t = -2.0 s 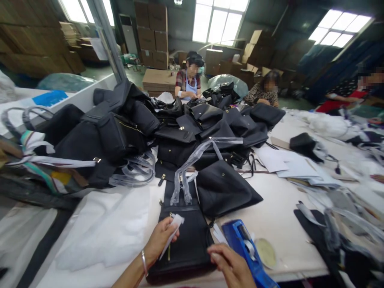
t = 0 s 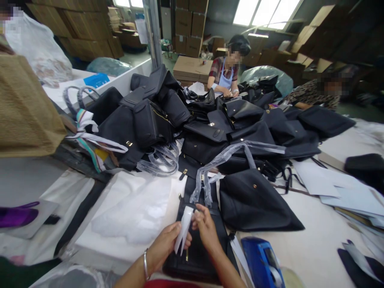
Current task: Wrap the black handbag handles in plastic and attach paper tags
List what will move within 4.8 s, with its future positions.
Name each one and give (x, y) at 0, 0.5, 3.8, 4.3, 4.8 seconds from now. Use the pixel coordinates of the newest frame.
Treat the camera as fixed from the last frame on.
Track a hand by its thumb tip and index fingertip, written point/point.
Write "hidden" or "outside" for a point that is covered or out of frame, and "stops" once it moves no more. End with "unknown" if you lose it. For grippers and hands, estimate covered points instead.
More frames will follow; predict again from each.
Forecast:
white tissue paper wrap: (184, 229) (182, 229) hidden hidden (192, 234)
right hand: (197, 214)/(197, 208) (185, 234)/(187, 226) outside outside unknown

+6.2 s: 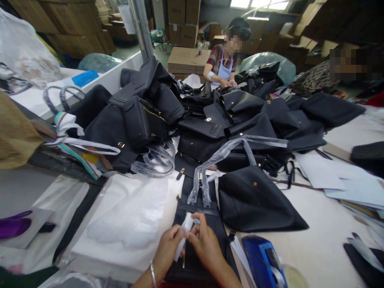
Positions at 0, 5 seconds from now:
right hand: (191, 234)/(193, 220) (275, 225)/(277, 221)

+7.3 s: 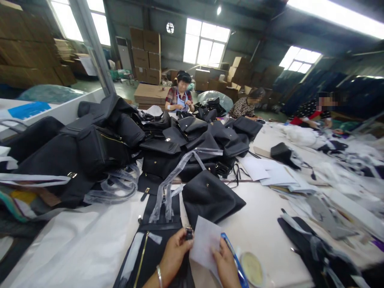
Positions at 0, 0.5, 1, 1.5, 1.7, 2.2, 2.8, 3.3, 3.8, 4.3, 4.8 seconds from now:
white tissue paper sheet: (205, 242) (199, 249) (189, 249) (193, 243) (192, 242) (197, 241) (199, 239) (198, 239) (194, 240) (195, 242) (200, 239)
left hand: (192, 243)/(195, 239) (197, 234)/(200, 235) (188, 229)/(185, 221) (197, 234)/(199, 231) (196, 234)/(197, 228) (199, 229)/(200, 226) (201, 230)/(201, 228) (198, 229)/(200, 234) (203, 227)/(206, 241) (201, 233)/(201, 233) (202, 232)/(205, 244)
right hand: (212, 246)/(211, 236) (197, 252)/(193, 235) (197, 247)/(191, 232) (201, 232)/(200, 221) (198, 226)/(194, 223) (202, 226)/(198, 226) (202, 223)/(198, 225) (210, 221)/(202, 217) (203, 229)/(196, 231) (201, 227)/(199, 235) (206, 231)/(202, 231)

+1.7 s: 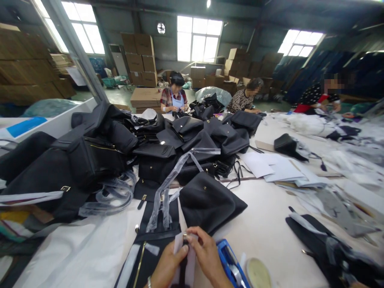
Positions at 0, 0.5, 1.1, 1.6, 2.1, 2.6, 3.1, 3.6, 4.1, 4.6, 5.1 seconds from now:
white tissue paper sheet: (184, 256) (189, 254) (192, 250) (192, 250) (187, 252) (189, 255) (195, 250) (197, 249) (204, 249) (199, 263) (197, 271)
left hand: (188, 246)/(192, 238) (192, 241)/(195, 235) (195, 241)/(196, 236) (191, 239)/(196, 244) (196, 237)/(200, 253) (194, 244)/(197, 242) (196, 243)/(201, 255) (198, 245)/(199, 247) (202, 258)/(207, 255) (207, 255)/(205, 256) (207, 260)/(203, 260)
right hand: (190, 237)/(186, 234) (195, 236)/(191, 236) (196, 232)/(193, 234) (204, 229)/(197, 225) (196, 240)/(190, 241) (195, 237)/(194, 245) (200, 241)/(197, 241) (200, 240)/(199, 242) (206, 242)/(202, 248) (218, 259)/(212, 251) outside

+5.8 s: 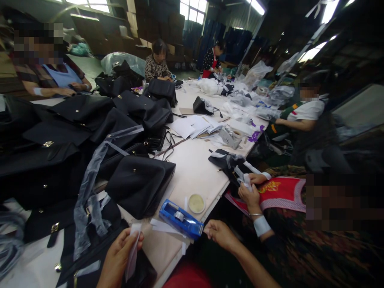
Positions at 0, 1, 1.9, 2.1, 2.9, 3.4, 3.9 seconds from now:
white tissue paper sheet: (133, 249) (130, 245) (119, 247) (114, 249) (126, 234) (123, 250) (121, 251)
left hand: (139, 232)/(140, 233) (136, 228)/(139, 229) (121, 227)/(130, 224) (115, 226)/(125, 218) (128, 231)/(129, 217) (118, 251)/(132, 245) (116, 253)/(130, 246)
right hand: (207, 230)/(207, 235) (204, 213)/(203, 212) (132, 222)/(132, 213) (124, 223)/(129, 219) (125, 226)/(131, 231) (131, 230)/(130, 231) (127, 249)/(130, 248)

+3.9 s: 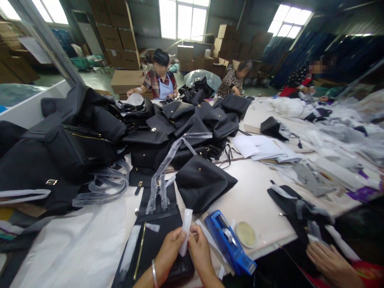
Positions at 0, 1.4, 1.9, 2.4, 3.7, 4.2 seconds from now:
left hand: (189, 231)/(194, 233) (191, 232)/(194, 234) (194, 233)/(192, 233) (193, 237)/(192, 241) (191, 234)/(190, 234) (191, 234)/(190, 233)
right hand: (188, 233)/(189, 233) (191, 229)/(192, 231) (248, 249)/(245, 251) (257, 265)/(257, 270) (226, 265)/(223, 270) (194, 230)/(187, 224)

